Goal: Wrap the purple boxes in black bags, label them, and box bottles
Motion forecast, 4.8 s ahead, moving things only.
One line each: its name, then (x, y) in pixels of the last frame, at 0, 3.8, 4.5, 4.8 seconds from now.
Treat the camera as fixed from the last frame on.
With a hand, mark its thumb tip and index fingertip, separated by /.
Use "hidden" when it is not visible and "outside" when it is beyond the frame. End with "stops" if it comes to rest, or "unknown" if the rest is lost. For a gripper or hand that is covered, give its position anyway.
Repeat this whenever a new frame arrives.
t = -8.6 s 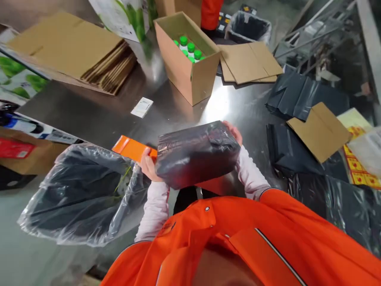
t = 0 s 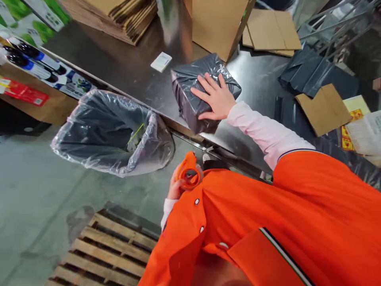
box wrapped in black plastic: (204, 91) hidden (257, 126) (257, 126)
strip of shipping labels on backing paper: (161, 62) (161, 62) (188, 85) (202, 96)

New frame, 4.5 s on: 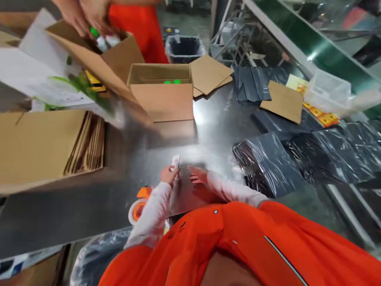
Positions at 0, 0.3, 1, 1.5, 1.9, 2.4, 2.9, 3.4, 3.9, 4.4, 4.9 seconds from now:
strip of shipping labels on backing paper: (192, 167) (210, 169) outside outside outside outside outside outside outside outside outside
yellow rubber band: hidden hidden (300, 211) (368, 217) hidden hidden hidden hidden hidden hidden hidden

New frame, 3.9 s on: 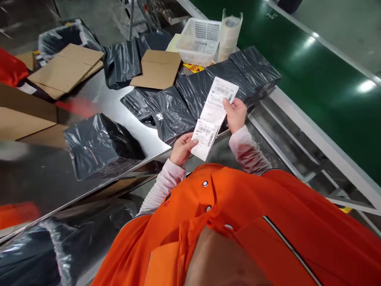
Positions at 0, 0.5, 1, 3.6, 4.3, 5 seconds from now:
strip of shipping labels on backing paper: (213, 118) (214, 143) (179, 149) (93, 173) (109, 145) (162, 134)
left hand: (198, 140)/(197, 135) (212, 141)/(206, 138) (160, 147)/(167, 143) unknown
right hand: (222, 96)/(220, 100) (225, 127)/(229, 132) (176, 142)/(182, 140) (116, 173)/(121, 171) (112, 153)/(97, 143) (160, 126)/(164, 127)

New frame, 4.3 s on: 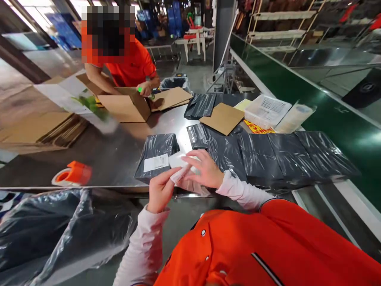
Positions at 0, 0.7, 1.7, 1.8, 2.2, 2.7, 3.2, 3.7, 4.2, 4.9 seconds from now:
strip of shipping labels on backing paper: (185, 171) (218, 177) (187, 150) (185, 148) (208, 171) (238, 170) (219, 158) (236, 159) (256, 168) (251, 146)
left hand: (177, 175)/(177, 170) (218, 176)/(207, 178) unknown
right hand: (183, 178)/(179, 165) (221, 170)/(222, 171) (215, 171)/(227, 162) (199, 176)/(210, 165) (225, 162)/(229, 164) (261, 166)/(260, 168) (264, 160)/(280, 157) (237, 156)/(235, 157) (281, 161)/(282, 165) (281, 159)/(293, 154)

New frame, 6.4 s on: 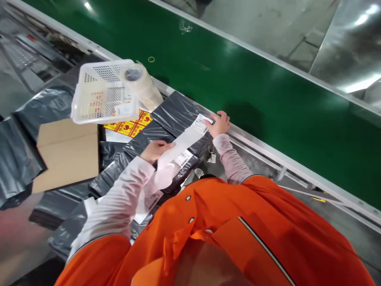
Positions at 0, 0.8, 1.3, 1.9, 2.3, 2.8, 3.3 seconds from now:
strip of shipping labels on backing paper: (176, 151) outside (113, 177) (89, 181) (109, 181) (141, 187) (130, 182)
white shipping label: hidden hidden hidden (138, 172) (146, 166) (120, 147) (133, 157)
left hand: (177, 146)/(167, 151) outside (107, 179)/(96, 164) (69, 173)/(57, 182) (80, 173)/(76, 175) (128, 163)/(129, 160) (117, 166)/(127, 170)
right hand: (205, 119)/(211, 114) (85, 187)/(113, 193) (123, 162)/(121, 163) (104, 176)/(112, 166) (109, 173)/(124, 168) (99, 124)/(106, 128) (120, 160)/(127, 156)

